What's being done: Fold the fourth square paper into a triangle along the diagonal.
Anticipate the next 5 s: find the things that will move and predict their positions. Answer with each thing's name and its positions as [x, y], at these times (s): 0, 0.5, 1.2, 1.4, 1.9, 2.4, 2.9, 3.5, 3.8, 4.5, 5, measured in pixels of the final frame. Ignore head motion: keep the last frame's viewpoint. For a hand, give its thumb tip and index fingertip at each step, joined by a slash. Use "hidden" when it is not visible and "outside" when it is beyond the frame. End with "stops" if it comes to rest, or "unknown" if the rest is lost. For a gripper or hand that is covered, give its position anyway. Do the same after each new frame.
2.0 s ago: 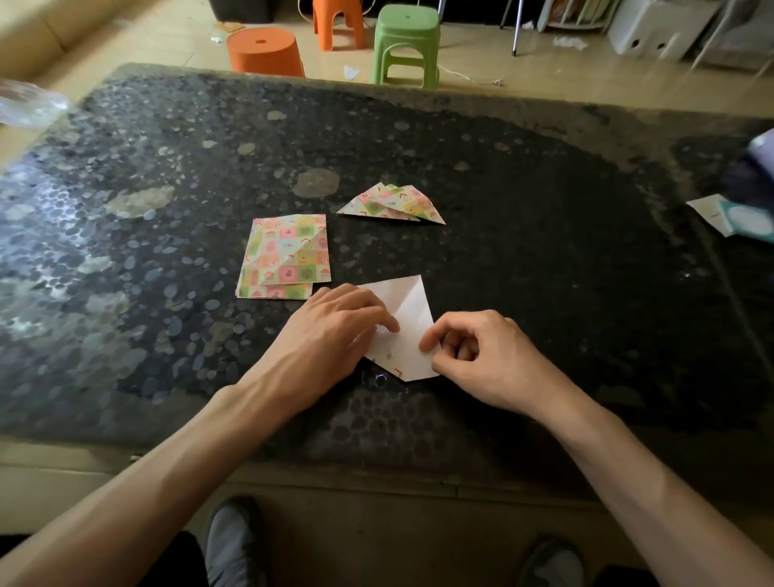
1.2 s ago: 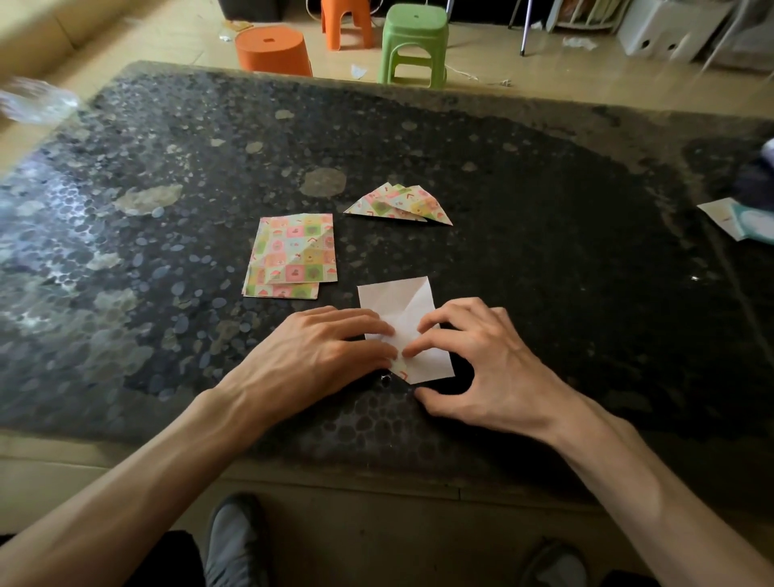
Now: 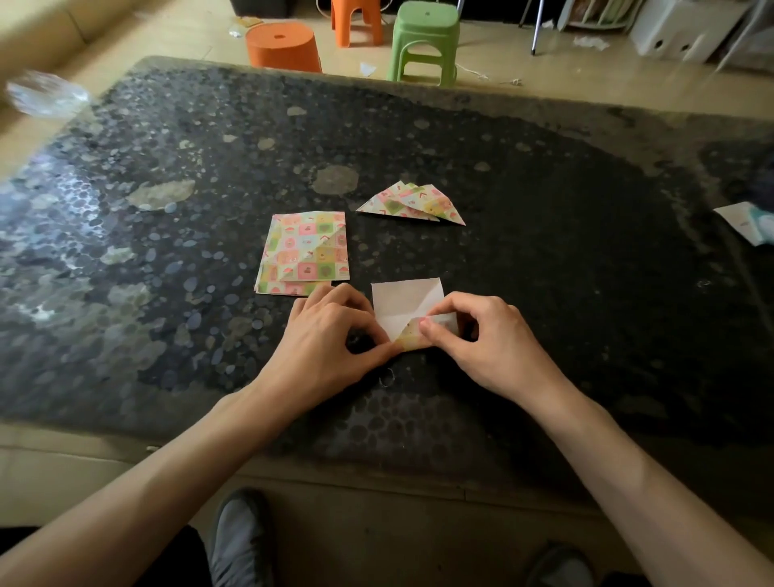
left hand: [404, 346]/[390, 349] [406, 345]/[386, 347] [400, 335]/[379, 347] [399, 339]/[379, 348] [399, 337]/[389, 329] [398, 342]/[405, 322] stops
right hand: [423, 320]/[424, 321] [416, 321]/[420, 314] [418, 319]/[419, 305] [419, 319]/[421, 301] [418, 317]/[420, 299] [420, 318]/[422, 301] [404, 328]/[413, 315] [403, 334]/[413, 315] [403, 334]/[413, 316] [396, 346]/[410, 316] [409, 344]/[413, 309]

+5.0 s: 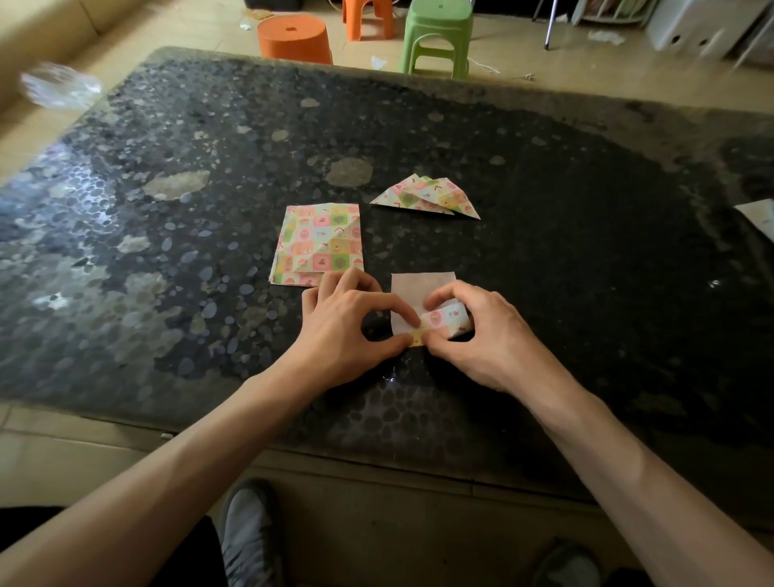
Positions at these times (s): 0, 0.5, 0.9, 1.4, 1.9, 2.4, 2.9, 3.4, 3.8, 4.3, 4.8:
patterned origami paper: [428, 310] [429, 309] [429, 309] [430, 308] [429, 308] [429, 309] [428, 309] [423, 297] [445, 318] [449, 314] [438, 321]
left hand: [418, 335]/[418, 316] [428, 333]/[421, 318] [443, 333]/[418, 319] [442, 334]/[418, 320] [448, 331]/[418, 320] [447, 331]/[417, 320] [424, 331]/[424, 316] [420, 327]/[396, 255] [413, 313]/[424, 292] [440, 338]/[436, 293] [408, 319]/[433, 314]
right hand: [423, 337]/[427, 302] [418, 336]/[441, 300] [429, 332]/[441, 303] [433, 333]/[444, 304] [454, 332]/[448, 300] [463, 335]/[449, 299] [456, 332]/[450, 295] [453, 315]/[464, 270] [453, 304]/[456, 299] [446, 340]/[457, 292] [478, 314]/[457, 290]

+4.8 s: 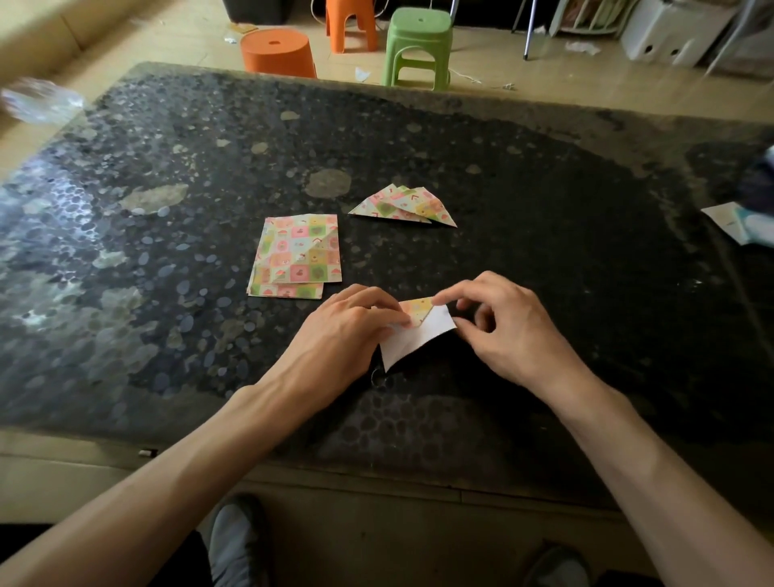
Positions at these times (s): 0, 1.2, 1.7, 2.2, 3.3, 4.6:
patterned origami paper: [415, 328] [402, 341] stops
left hand: [386, 327]/[410, 321] [407, 335]/[390, 337] [401, 332]/[373, 340] [402, 334]/[373, 338] [401, 332]/[407, 311] [393, 341]/[407, 311]
right hand: [453, 321]/[433, 297] [427, 343]/[431, 349] [422, 340]/[433, 347] [423, 342]/[433, 346] [419, 340]/[414, 318] [381, 351]/[417, 330]

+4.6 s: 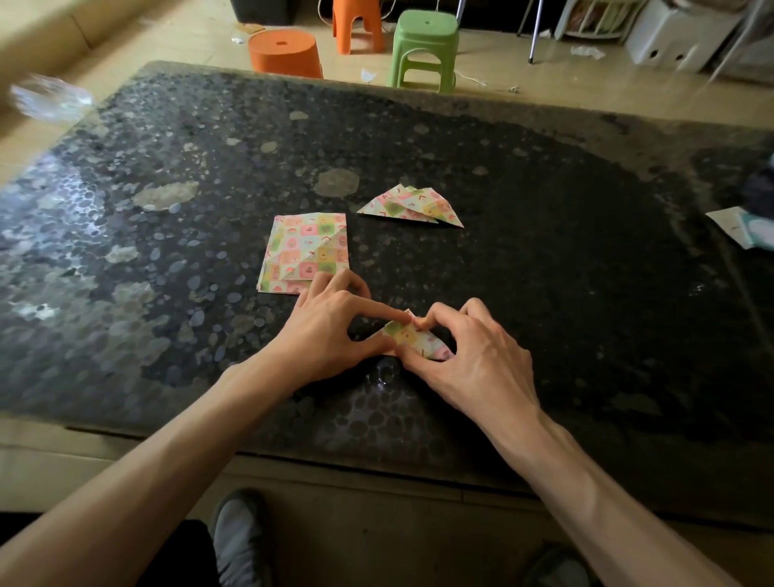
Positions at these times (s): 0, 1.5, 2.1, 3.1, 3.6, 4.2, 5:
patterned origami paper: [411, 339] [408, 336] [411, 336] [408, 337] [411, 337] [411, 338] [405, 318]
left hand: [401, 338]/[415, 309] [379, 344]/[377, 313] [396, 341]/[397, 337] [410, 343]/[399, 334] [409, 346]/[399, 336] [402, 348]/[394, 335] [389, 322]/[379, 313]
right hand: [389, 348]/[424, 328] [388, 349]/[424, 327] [384, 348]/[424, 326] [414, 349]/[417, 320] [431, 353]/[416, 309] [449, 358]/[428, 307] [427, 332]/[427, 308]

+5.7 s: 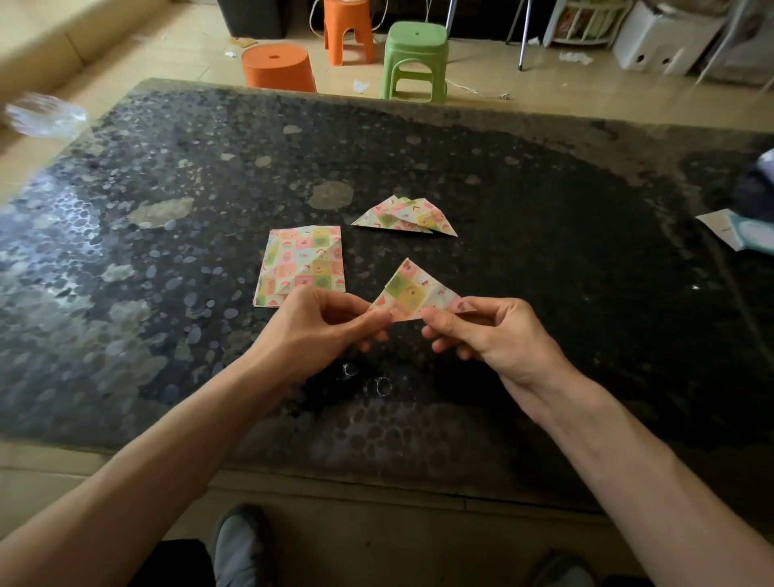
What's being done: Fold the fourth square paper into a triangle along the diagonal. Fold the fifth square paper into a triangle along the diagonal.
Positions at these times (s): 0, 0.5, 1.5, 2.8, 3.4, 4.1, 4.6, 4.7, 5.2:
patterned origami paper: [411, 293] [387, 275] [395, 222] stops
patterned origami paper: [306, 260] [306, 260] [306, 260] [377, 331] [423, 316] [435, 353] [433, 349] stops
left hand: [390, 310]/[388, 330] [366, 293]/[368, 307] [320, 275]/[324, 253] [350, 331]/[337, 279] [371, 331]/[376, 307] [384, 375]/[390, 371] [395, 358]/[390, 359] [393, 354]/[385, 357] [392, 337]/[364, 355]
right hand: [425, 312]/[425, 315] [428, 286]/[429, 277] [422, 230]/[433, 225] [397, 326]/[399, 298] [459, 325]/[450, 315] [434, 399]/[434, 388] [426, 355]/[431, 366] [424, 347]/[430, 357] [425, 334]/[442, 347]

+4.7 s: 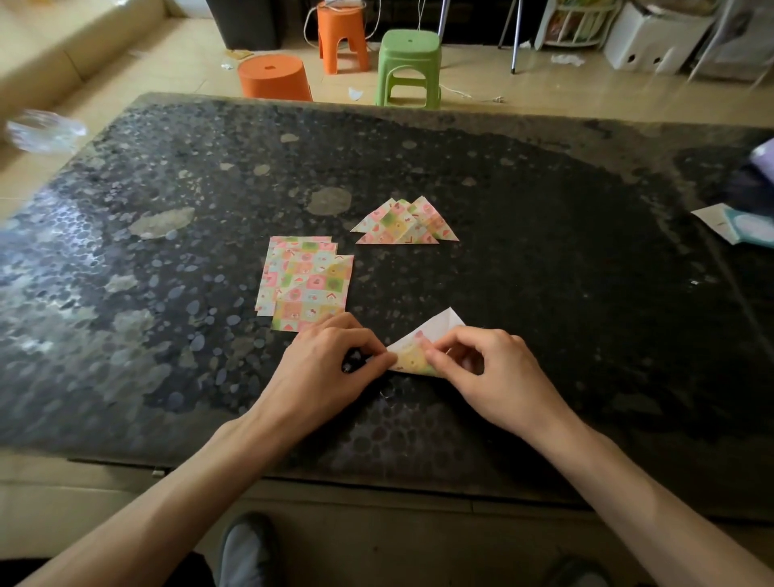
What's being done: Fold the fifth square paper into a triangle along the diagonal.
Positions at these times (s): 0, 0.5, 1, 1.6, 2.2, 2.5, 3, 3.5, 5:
left hand: [394, 355]/[387, 359] [393, 339]/[366, 357] [395, 338]/[365, 355] [398, 341]/[367, 351] [388, 348]/[367, 355] [388, 350]/[379, 345] [353, 349]/[391, 344] [391, 337]/[403, 333] [373, 333]/[389, 319]
right hand: [425, 348]/[432, 357] [426, 335]/[444, 347] [429, 336]/[445, 334] [427, 344]/[431, 340] [421, 347]/[435, 350] stops

